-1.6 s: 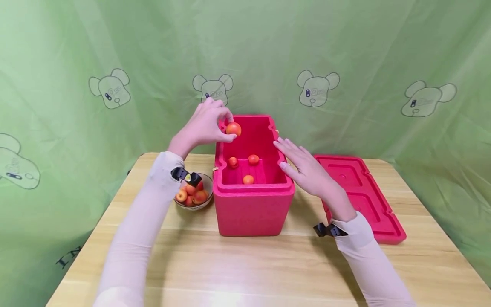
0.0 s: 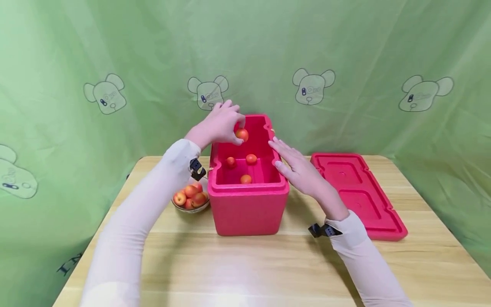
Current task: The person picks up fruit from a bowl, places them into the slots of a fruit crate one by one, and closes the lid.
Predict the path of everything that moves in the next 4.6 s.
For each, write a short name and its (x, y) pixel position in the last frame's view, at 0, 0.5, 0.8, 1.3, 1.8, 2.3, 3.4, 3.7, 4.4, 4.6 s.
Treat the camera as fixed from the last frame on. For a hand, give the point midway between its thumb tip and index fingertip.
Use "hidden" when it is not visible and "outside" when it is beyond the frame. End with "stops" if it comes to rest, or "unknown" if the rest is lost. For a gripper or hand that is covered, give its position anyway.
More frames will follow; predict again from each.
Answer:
small red-orange fruit: (242, 136) (250, 135) (255, 137) (255, 139) (240, 169) stops
left hand: (254, 136) (261, 135) (265, 137) (266, 140) (270, 139) (269, 134) (216, 155) (213, 164) (213, 192) (211, 195)

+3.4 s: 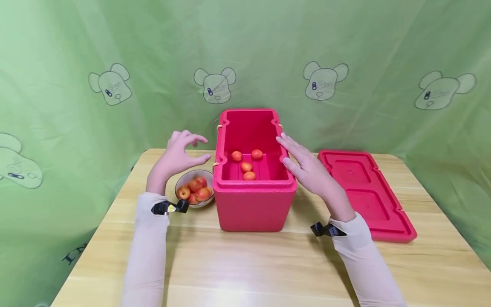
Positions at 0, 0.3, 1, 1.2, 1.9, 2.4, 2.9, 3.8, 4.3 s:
small red-orange fruit: (203, 194) (203, 194) (203, 194) (203, 194) (204, 192) (198, 183) (194, 172) (218, 123) (246, 105)
left hand: (222, 151) (219, 160) (218, 188) (216, 191) (215, 193) (209, 183) (207, 173) (230, 125) (257, 107)

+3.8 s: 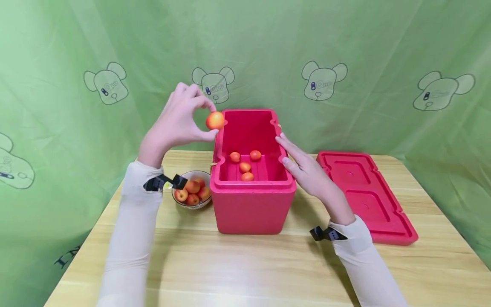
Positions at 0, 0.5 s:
small red-orange fruit: (216, 121) (244, 104)
left hand: (228, 124) (255, 105)

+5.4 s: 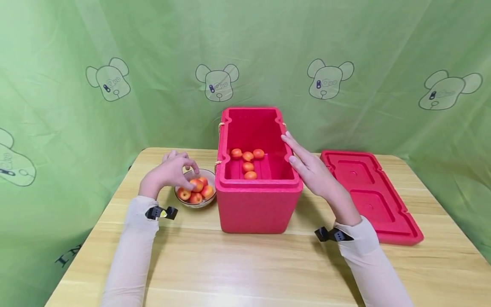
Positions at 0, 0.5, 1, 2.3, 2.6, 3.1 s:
small red-orange fruit: (196, 185) (196, 185) (196, 185) (197, 166) (204, 142) (237, 113)
left hand: (209, 181) (207, 185) (206, 186) (208, 167) (215, 145) (247, 115)

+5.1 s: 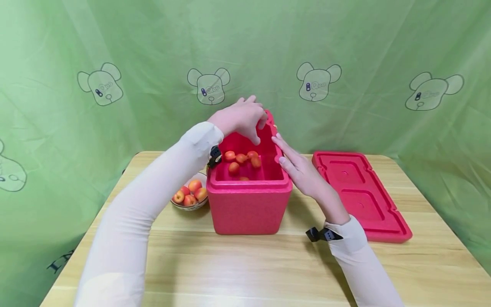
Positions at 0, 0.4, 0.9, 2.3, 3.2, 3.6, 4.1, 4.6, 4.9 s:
small red-orange fruit: (179, 197) (179, 197) (179, 197) (179, 197) (179, 197) (177, 194) (174, 187) (177, 175) (180, 159)
left hand: (271, 137) (272, 133) (259, 126) (199, 177) (190, 192) (189, 193) (186, 188) (188, 176) (192, 161)

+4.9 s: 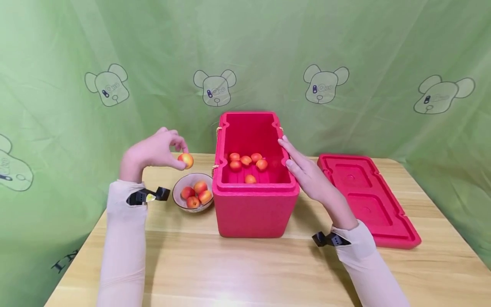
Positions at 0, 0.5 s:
small red-orange fruit: (186, 160) (206, 133)
left hand: (198, 162) (219, 134)

